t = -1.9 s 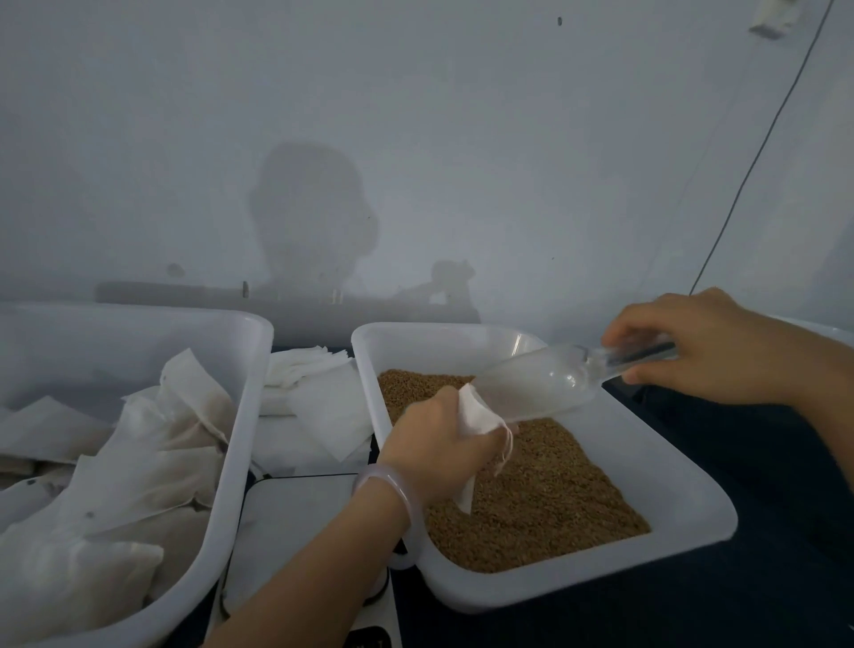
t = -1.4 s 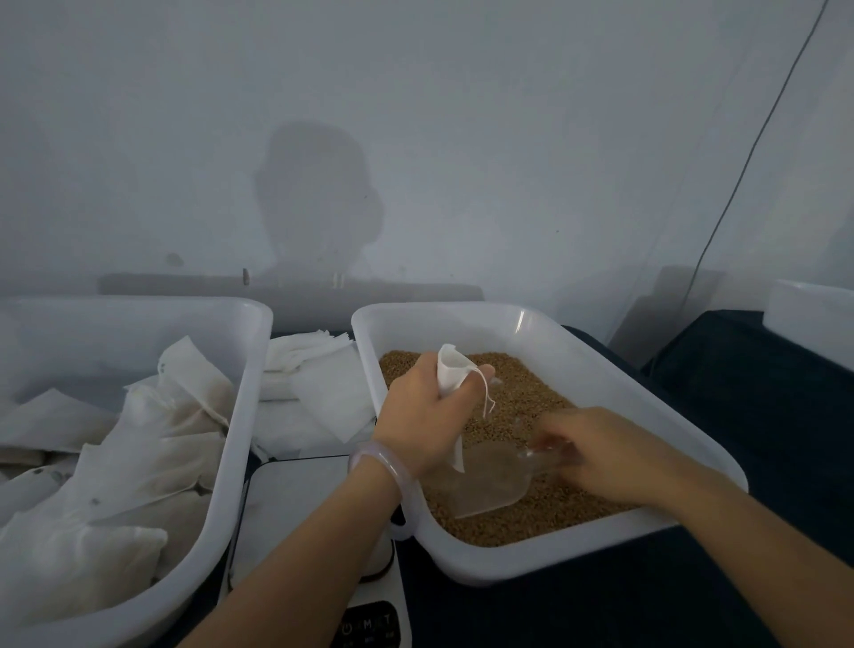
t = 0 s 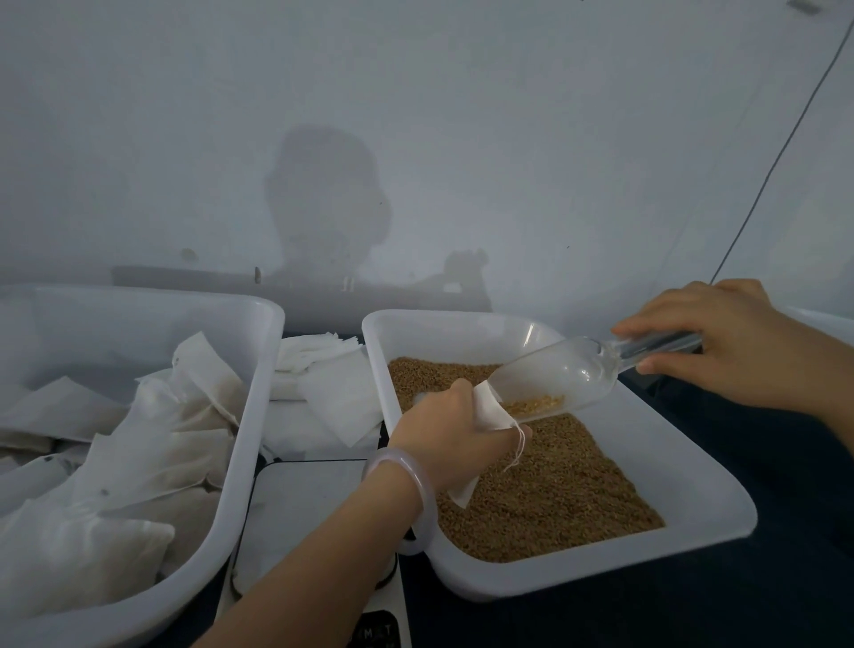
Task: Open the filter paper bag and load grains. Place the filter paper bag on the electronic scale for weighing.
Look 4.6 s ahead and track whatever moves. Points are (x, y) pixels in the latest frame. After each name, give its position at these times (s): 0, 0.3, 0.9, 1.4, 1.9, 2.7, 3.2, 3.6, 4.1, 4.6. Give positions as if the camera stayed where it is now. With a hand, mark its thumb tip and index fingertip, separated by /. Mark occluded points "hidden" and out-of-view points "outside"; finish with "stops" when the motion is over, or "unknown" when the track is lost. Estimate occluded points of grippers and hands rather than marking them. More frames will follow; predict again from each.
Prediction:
clear plastic scoop: (567, 374) (563, 403) (522, 478) (496, 481) (456, 485) stops
white filter paper bag: (488, 426) (486, 418) (488, 419) (467, 398) (469, 408) (537, 438) (512, 365) (331, 369) (316, 443) (307, 471)
left hand: (526, 424)/(484, 410) (520, 417)/(481, 414) (498, 379)/(489, 427) (479, 313)/(523, 351) (413, 285)/(456, 334) (341, 351)/(354, 384) (354, 367)/(359, 371) (332, 344)/(327, 354) (322, 426)/(319, 423) (322, 458)/(327, 440)
right hand: (630, 366)/(605, 337) (624, 424)/(602, 396) (541, 478)/(535, 436) (510, 367)/(406, 393) (427, 428)/(427, 416) (528, 458)/(532, 444) (479, 381)/(472, 365) (298, 402)/(300, 374) (334, 426)/(337, 428) (318, 469)/(320, 438)

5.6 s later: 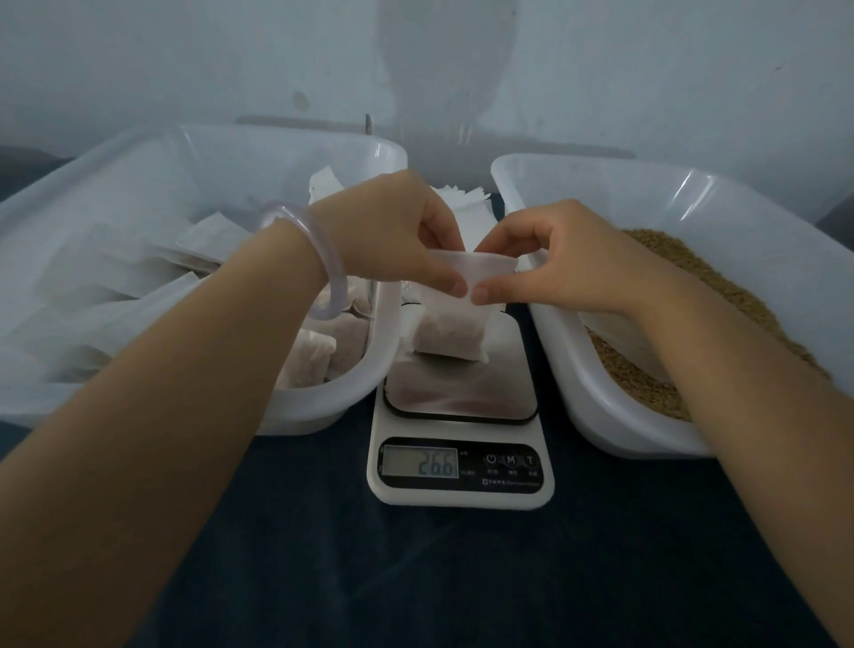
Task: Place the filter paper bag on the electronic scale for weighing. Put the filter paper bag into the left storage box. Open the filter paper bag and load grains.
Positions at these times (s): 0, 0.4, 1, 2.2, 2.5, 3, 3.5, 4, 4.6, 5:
white filter paper bag: (456, 306) (466, 277) (315, 217) (211, 238) stops
white filter paper bag: hidden hidden hidden hidden hidden (548, 217) (496, 229) (483, 241) (518, 225) (512, 245)
left hand: (469, 288)/(472, 272) (471, 293)/(457, 284) (309, 216)/(302, 227) (431, 205)/(447, 191) (425, 199)/(441, 182) (505, 208)/(535, 106) (536, 202)/(516, 187) (483, 228)/(502, 206) (496, 205)/(518, 181) (539, 297)/(536, 197)
right hand: (466, 299)/(466, 267) (462, 253)/(474, 254) (481, 221)/(480, 211) (460, 238)/(467, 252) (465, 267)/(468, 266) (512, 177)/(481, 218) (518, 209)/(516, 174) (524, 190)/(501, 221) (518, 238)/(504, 221) (506, 242)/(494, 251)

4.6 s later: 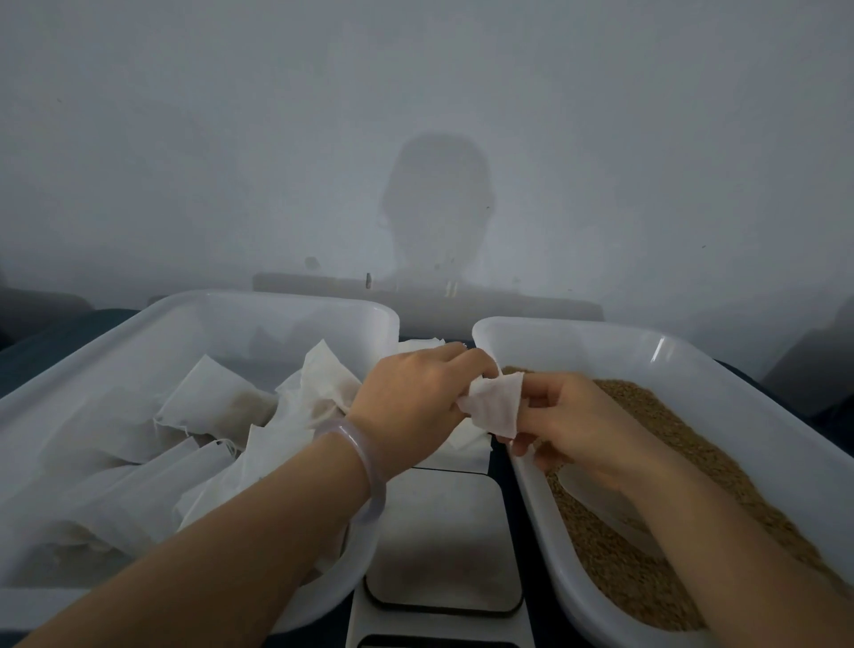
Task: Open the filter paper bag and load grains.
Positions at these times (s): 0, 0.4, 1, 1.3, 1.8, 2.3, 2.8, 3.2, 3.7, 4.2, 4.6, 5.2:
clear plastic scoop: (617, 512) (617, 512) (617, 512) (617, 512) (617, 512) (618, 457) (661, 562) (706, 537) (818, 428) (808, 441) (793, 419) (779, 451)
white filter paper bag: (491, 405) (486, 424) (489, 417) (491, 414) (471, 388) (474, 407) (472, 412) (480, 412) (629, 448) (647, 464) (643, 465) (612, 445)
left hand: (472, 387)/(490, 367) (513, 475)/(506, 379) (510, 436)/(495, 382) (507, 427)/(491, 389) (503, 416)/(458, 392) (505, 429)/(462, 405) (503, 431)/(464, 404) (530, 438)/(487, 405) (682, 489)/(632, 430) (710, 503)/(648, 437) (698, 492)/(627, 444) (643, 443)/(605, 412)
right hand: (492, 417)/(479, 400) (480, 423)/(470, 432) (484, 426)/(480, 427) (477, 436)/(473, 419) (640, 477)/(636, 446) (657, 488)/(660, 469) (719, 589)/(687, 551) (767, 556)/(727, 520) outside/(823, 407) (848, 428)/(793, 389) (819, 386)/(773, 341) (824, 480)/(814, 442)

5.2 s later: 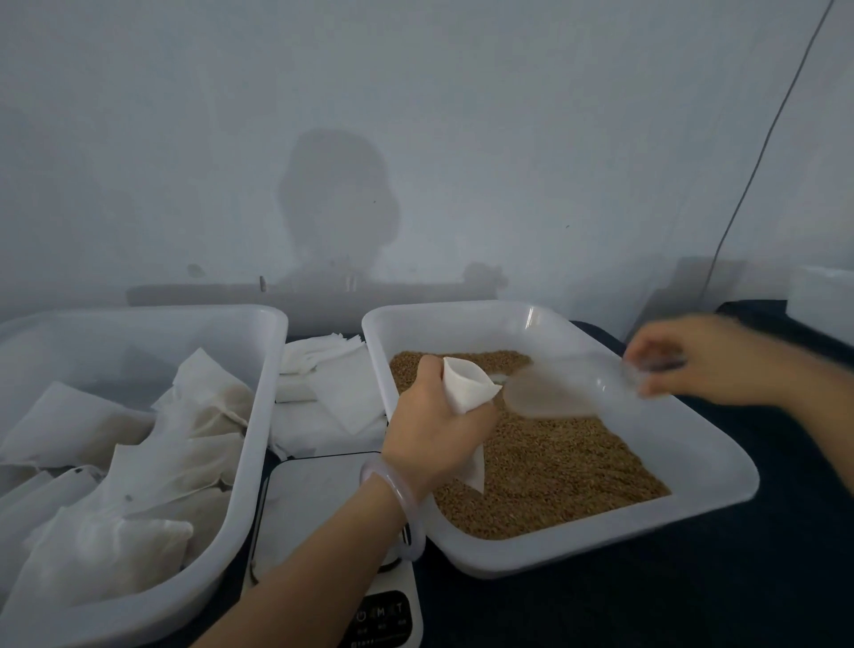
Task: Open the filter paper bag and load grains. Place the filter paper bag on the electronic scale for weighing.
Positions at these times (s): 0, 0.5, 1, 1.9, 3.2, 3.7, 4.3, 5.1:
clear plastic scoop: (576, 385) (544, 472) (573, 434) (543, 351) hidden (516, 488) stops
white filter paper bag: (468, 404) (467, 404) (470, 406) (485, 425) (347, 393) (341, 428) (327, 460) (323, 464)
left hand: (491, 397)/(462, 377) (489, 397)/(461, 376) (492, 398)/(462, 374) (518, 422)/(475, 390) (361, 311)/(365, 367) (375, 419)/(350, 423) (333, 462)/(324, 439) (333, 464)/(334, 434)
right hand: (620, 403)/(611, 375) (582, 469)/(563, 443) (618, 431)/(603, 409) (588, 328)/(574, 300) (335, 383)/(333, 373) (334, 430)/(336, 405) (325, 472)/(335, 426) (323, 478)/(328, 427)

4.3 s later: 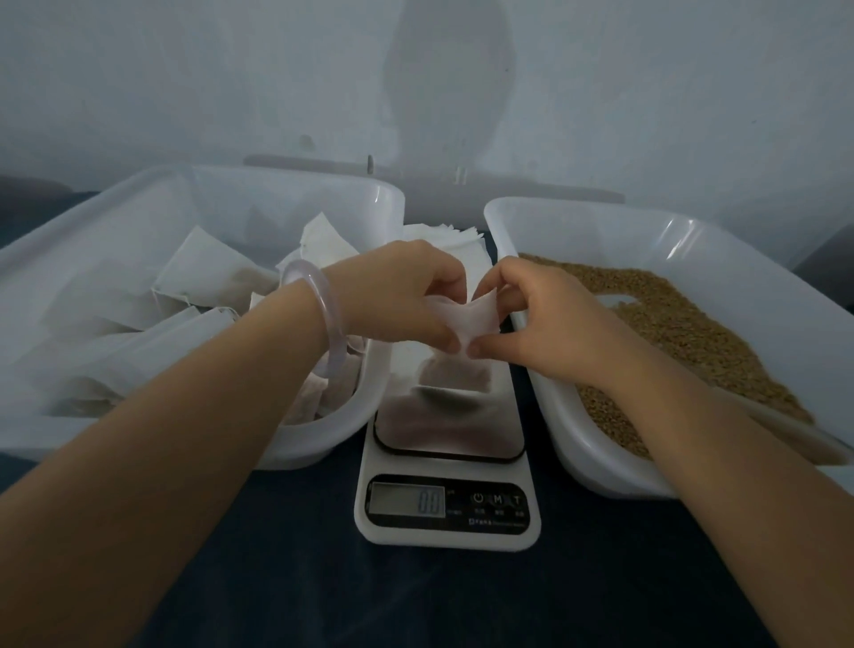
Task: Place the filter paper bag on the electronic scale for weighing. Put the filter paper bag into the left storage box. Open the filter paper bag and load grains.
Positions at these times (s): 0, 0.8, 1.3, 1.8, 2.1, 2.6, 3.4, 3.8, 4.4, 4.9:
clear plastic scoop: (741, 412) (741, 412) (741, 412) (741, 412) (741, 412) (741, 412) (741, 412) (741, 412) (641, 333) (641, 339)
white filter paper bag: (459, 342) (455, 346) (456, 346) (456, 341) (450, 342) (463, 339) (498, 257) (510, 262) (466, 237) (474, 242)
left hand: (463, 345)/(456, 321) (465, 347)/(465, 318) (466, 347)/(466, 319) (454, 315)/(457, 314) (484, 319)/(451, 309) (500, 317)/(449, 300) (497, 303)/(515, 237) (502, 329)/(520, 243) (502, 293)/(493, 283) (497, 289)/(491, 284)
right hand: (456, 354)/(475, 307) (455, 360)/(466, 307) (457, 358)/(467, 308) (458, 333)/(480, 282) (465, 287)/(476, 313) (481, 281)/(484, 325) (547, 170)/(516, 231) (607, 248)/(587, 251) (689, 361)/(696, 342) (683, 368)/(679, 341)

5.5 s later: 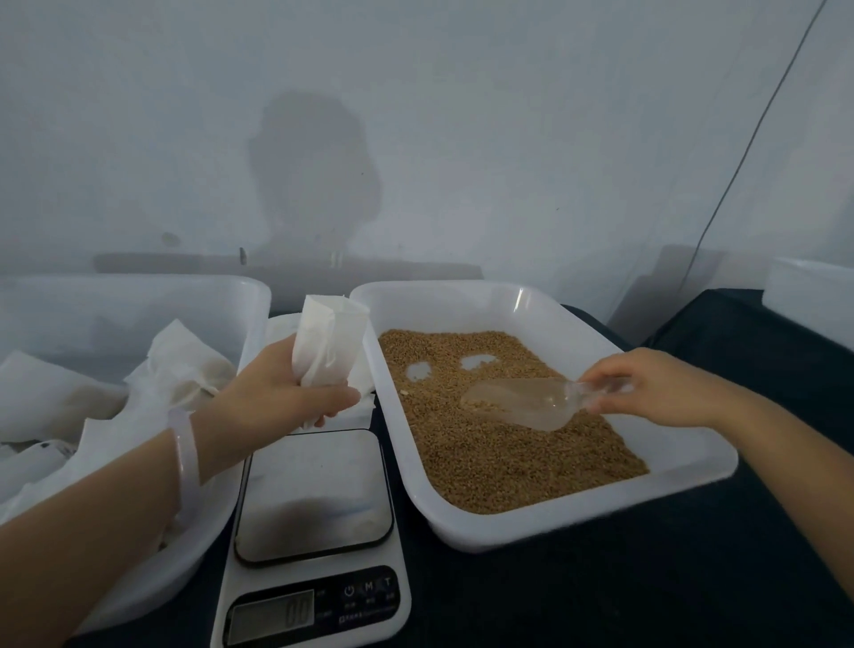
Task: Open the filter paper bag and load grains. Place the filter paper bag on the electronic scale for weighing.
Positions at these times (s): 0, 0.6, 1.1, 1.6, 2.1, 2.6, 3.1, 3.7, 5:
clear plastic scoop: (536, 402) (590, 321) (554, 317) (550, 316) (549, 345) (509, 436) (548, 460) stops
white filter paper bag: (328, 350) (452, 364) (457, 370) (456, 369) (454, 366) (406, 362) (301, 352) (313, 437) (312, 434)
left hand: (359, 392)/(347, 373) (455, 396)/(449, 362) (454, 402)/(444, 376) (455, 402)/(445, 375) (455, 396)/(445, 372) (450, 408)/(443, 372) (317, 410)/(383, 366) (307, 397)/(300, 398) (311, 441)/(320, 387)
right hand: (586, 406)/(573, 386) (646, 318)/(624, 282) (606, 289)/(583, 258) (604, 291)/(581, 258) (604, 362)/(587, 337) (530, 446)/(521, 409) (298, 330)/(310, 321) (287, 422)/(306, 413) (297, 422)/(314, 387)

